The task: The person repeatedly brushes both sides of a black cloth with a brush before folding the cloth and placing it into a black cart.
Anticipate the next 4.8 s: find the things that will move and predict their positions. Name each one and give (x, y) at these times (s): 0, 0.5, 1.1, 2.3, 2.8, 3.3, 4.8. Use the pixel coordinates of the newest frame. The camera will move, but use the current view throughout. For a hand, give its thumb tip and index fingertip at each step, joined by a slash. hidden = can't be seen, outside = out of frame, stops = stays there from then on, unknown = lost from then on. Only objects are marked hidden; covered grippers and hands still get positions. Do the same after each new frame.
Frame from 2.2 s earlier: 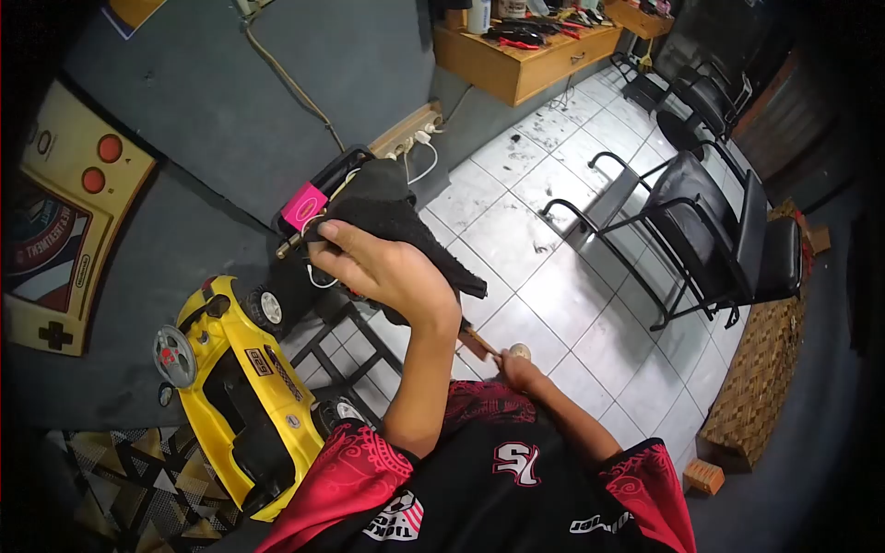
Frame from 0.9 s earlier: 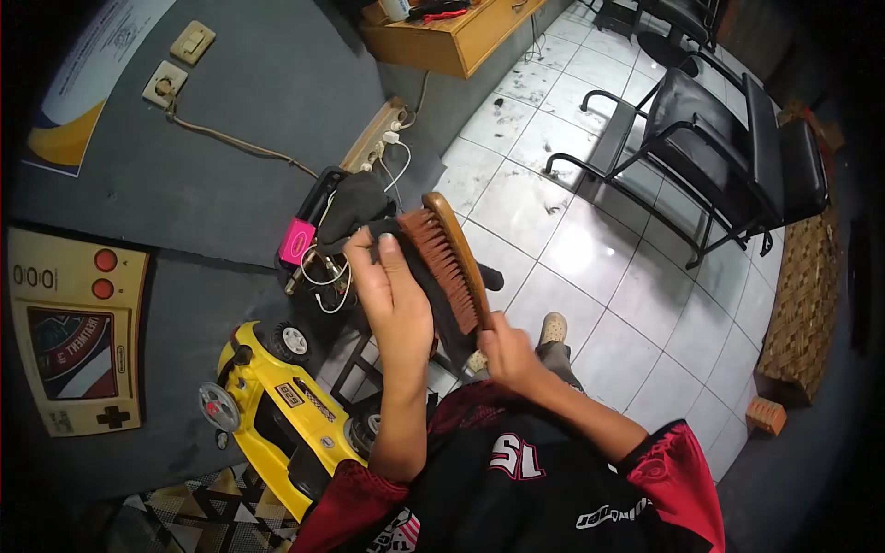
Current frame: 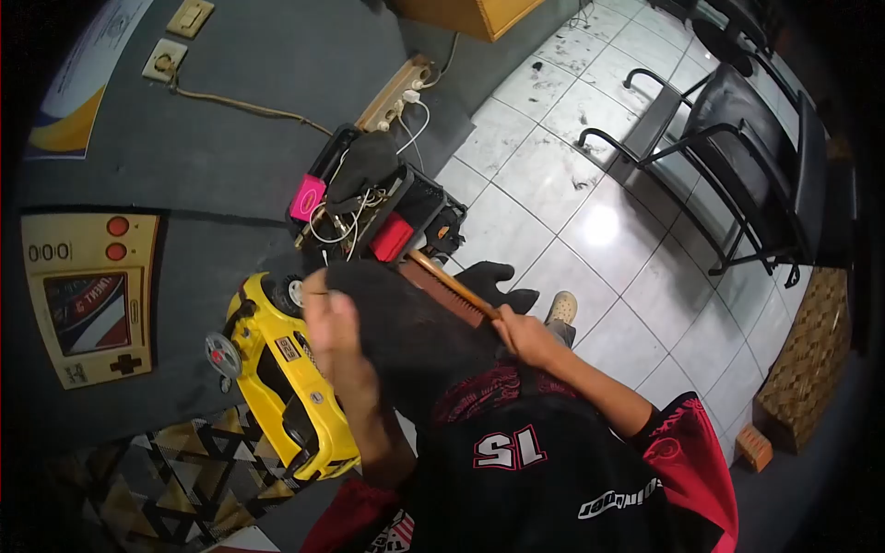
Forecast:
black cloth: (401, 325) (437, 309) (356, 365) (482, 312) (487, 255) (424, 308) (498, 362)
wooden brush: (448, 290) (525, 233) (543, 303) (512, 207) (530, 294) (683, 387) (511, 292)
left hand: (332, 292)/(330, 267) (379, 316)/(391, 317) (249, 352)/(240, 319) (449, 293)/(443, 285) (449, 333)/(462, 316) (365, 294)/(361, 257) (464, 378)/(485, 358)
right hand: (497, 326)/(504, 318) (554, 301)/(549, 307) (553, 326)/(564, 336) (562, 262)/(562, 259) (557, 344)/(556, 329) (556, 332)/(554, 310) (537, 368)/(539, 359)

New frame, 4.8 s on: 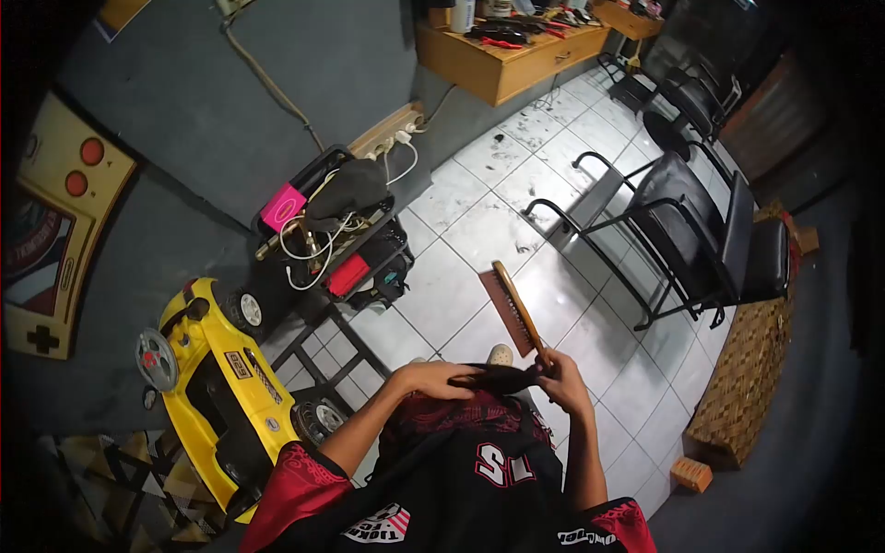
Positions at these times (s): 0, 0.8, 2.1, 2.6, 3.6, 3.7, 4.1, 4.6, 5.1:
black cloth: (498, 377) (554, 305) (563, 301) (567, 293) (557, 301) (560, 297) (592, 304) (557, 304) (534, 302)
wooden brush: (514, 311) (575, 308) (526, 339) (494, 309) (513, 344) (533, 314) (473, 334) (553, 276) (511, 348)
left hand: (462, 396)/(478, 378) (534, 298)/(533, 304) (527, 271)/(518, 266) (542, 251)/(526, 234) (516, 274)/(495, 247) (516, 274)/(500, 249) (567, 262)/(539, 244) (522, 255)/(491, 242) (462, 265)/(469, 240)
right hand: (537, 378)/(540, 369) (583, 345)/(567, 350) (534, 353)/(534, 366) (525, 339)/(527, 335) (517, 358)/(521, 362) (542, 331)/(535, 349) (509, 355)/(512, 350) (568, 314)/(552, 329) (516, 355)/(517, 367)

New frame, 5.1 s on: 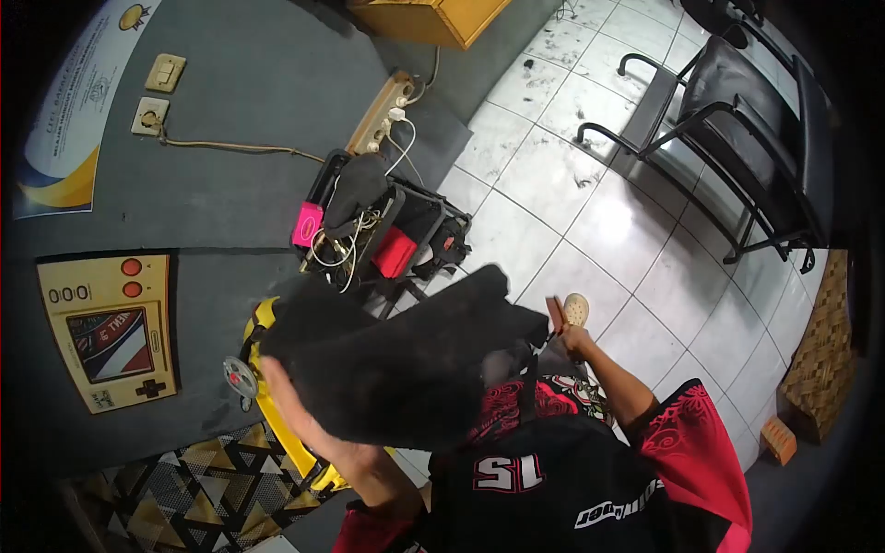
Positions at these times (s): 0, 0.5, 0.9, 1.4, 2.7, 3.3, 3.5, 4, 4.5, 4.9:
black cloth: (401, 359) (400, 341) (382, 352) (360, 339) (368, 332) (358, 344) (367, 350) (344, 359) (372, 362) (364, 360)
wooden brush: (556, 315) (450, 323) (560, 285) (485, 317) (502, 248) (535, 302) (482, 273) (541, 326) (414, 326) (550, 314)
left hand: (272, 365)/(288, 332) (300, 334)/(296, 312) (299, 369)/(274, 343) (270, 338)/(268, 307) (321, 346)/(277, 302) (303, 373)/(260, 325) (338, 379)/(292, 312) (279, 408)/(229, 326) (357, 391)/(285, 310) (322, 407)/(255, 345)
right hand: (560, 324)/(565, 335) (500, 356)/(503, 342) (570, 308)/(569, 321) (513, 334)/(524, 329) (529, 311)/(526, 317) (546, 319)/(555, 331) (524, 316)/(526, 322) (545, 335)/(558, 341) (473, 366)/(479, 357) (561, 327)/(569, 337)

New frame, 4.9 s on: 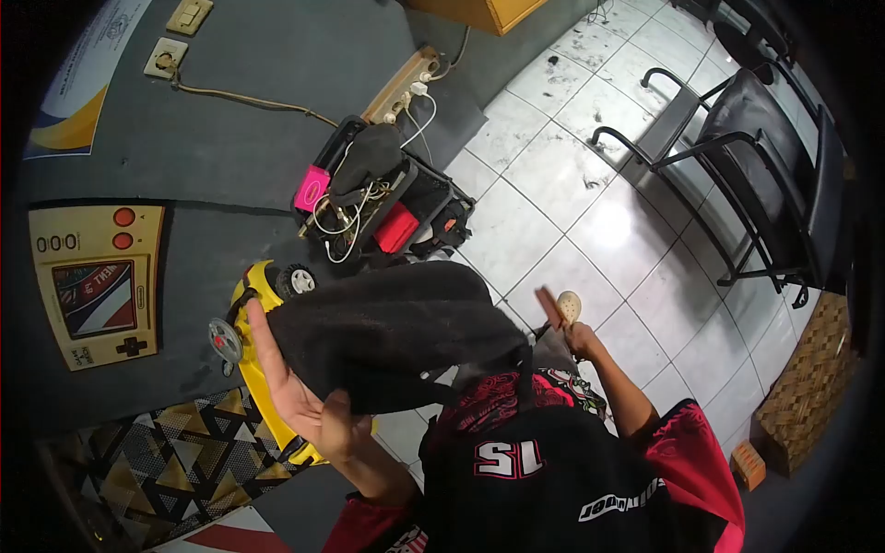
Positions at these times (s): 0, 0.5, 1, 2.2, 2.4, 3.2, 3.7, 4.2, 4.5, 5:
black cloth: (390, 336) (376, 344) (416, 327) (408, 349) (401, 381) (287, 363) (384, 331) (386, 346) (414, 325) (450, 245)
wooden brush: (550, 308) (459, 318) (580, 243) (525, 305) (559, 316) (517, 306) (403, 274) (426, 287) (447, 251) (508, 277)
left hand: (344, 385)/(263, 310) (368, 406)/(286, 295) (378, 414)/(315, 305) (343, 397)/(311, 390) (323, 409)/(292, 385) (261, 353)/(271, 343) (400, 334)/(394, 318) (361, 350)/(354, 338) (370, 321)/(371, 314) (407, 331)/(421, 321)
right hand: (560, 323)/(565, 334) (498, 340)/(507, 334) (577, 298)/(563, 308) (533, 319)/(543, 322) (563, 325)/(572, 341) (522, 323)/(534, 320) (400, 355)/(409, 327) (449, 352)/(451, 348) (484, 295)/(484, 296) (542, 328)/(539, 322)

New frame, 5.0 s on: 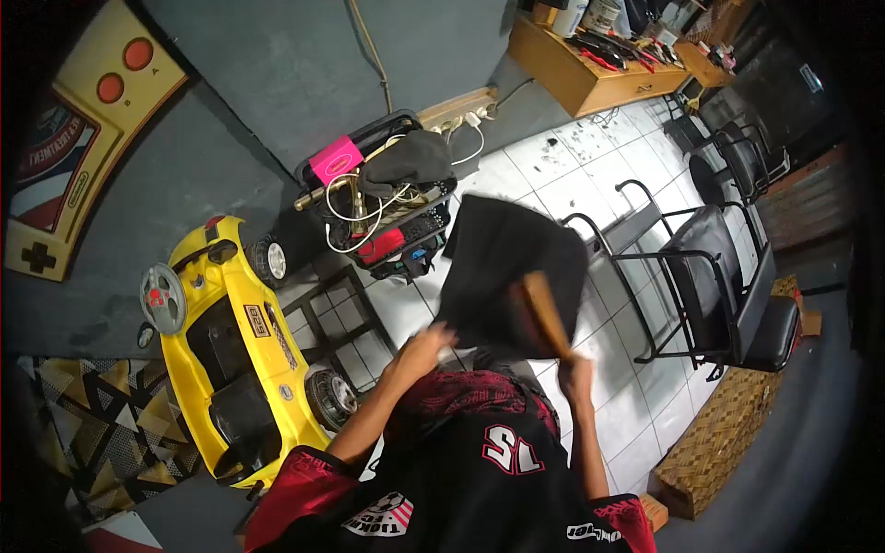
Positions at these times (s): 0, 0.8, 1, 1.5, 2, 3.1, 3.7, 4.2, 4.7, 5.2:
black cloth: (505, 274) (500, 309) (497, 361) (533, 289) (510, 371) (414, 379) (485, 392) (543, 376) (642, 394) (668, 423)
wooden brush: (542, 315) (525, 322) (535, 331) (621, 331) (555, 334) (487, 388) (541, 393) (615, 409) (687, 416) (685, 446)
left hand: (436, 347)/(452, 339) (428, 370)/(437, 368) (432, 361)/(439, 359) (451, 319)/(478, 292) (476, 353)/(484, 342) (446, 396)/(459, 386) (463, 409)/(468, 389) (579, 399)/(578, 386) (582, 389)/(585, 377) (672, 421)/(677, 395)
right hand: (567, 362)/(561, 356) (556, 369)/(559, 369) (559, 374)/(555, 372) (615, 353)/(614, 342) (567, 388)/(567, 370) (483, 408)/(481, 390) (528, 397)/(522, 373) (577, 415)/(584, 377) (684, 404)/(691, 394) (675, 441)/(677, 418)

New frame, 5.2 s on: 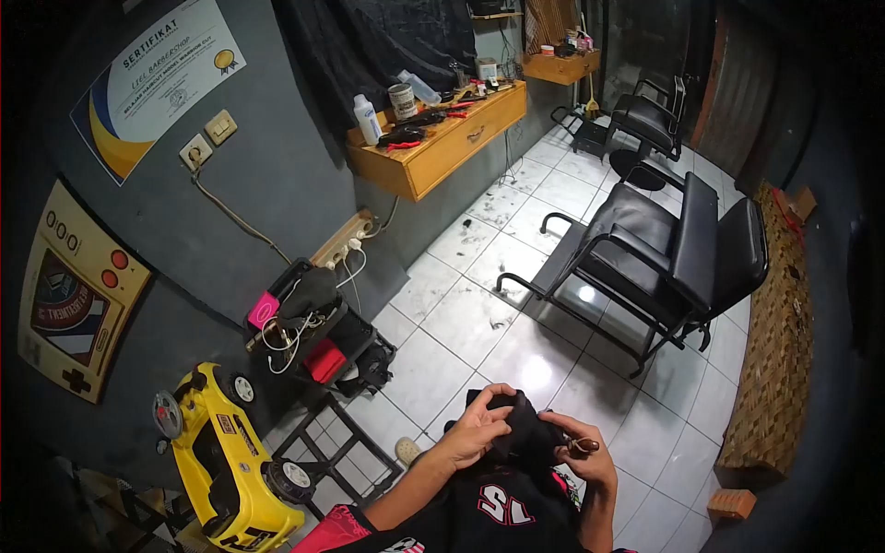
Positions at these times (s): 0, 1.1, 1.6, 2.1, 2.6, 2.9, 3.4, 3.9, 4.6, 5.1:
black cloth: (520, 429) (520, 431) (541, 408) (545, 420) (539, 422) (546, 420) (510, 422) (464, 433) (502, 410) (511, 376)
wooden brush: (581, 448) (577, 439) (575, 446) (589, 438) (577, 444) (579, 436) (546, 442) (536, 442) (603, 399) (599, 421)
left hand: (513, 425)/(517, 395) (515, 416)/(517, 399) (508, 411)/(508, 398) (537, 421)/(533, 403) (531, 427)/(537, 404) (544, 445)/(540, 404) (499, 429)/(502, 415) (440, 429)/(444, 420) (405, 399)/(407, 387) (430, 421)/(440, 412)
right hand: (556, 447)/(545, 420) (546, 430)/(553, 417) (549, 441)/(541, 430) (560, 431)/(554, 415) (554, 438)/(546, 418) (549, 430)/(550, 407) (526, 445)/(523, 429) (498, 447)/(502, 433) (591, 400)/(590, 389) (589, 415)/(586, 405)

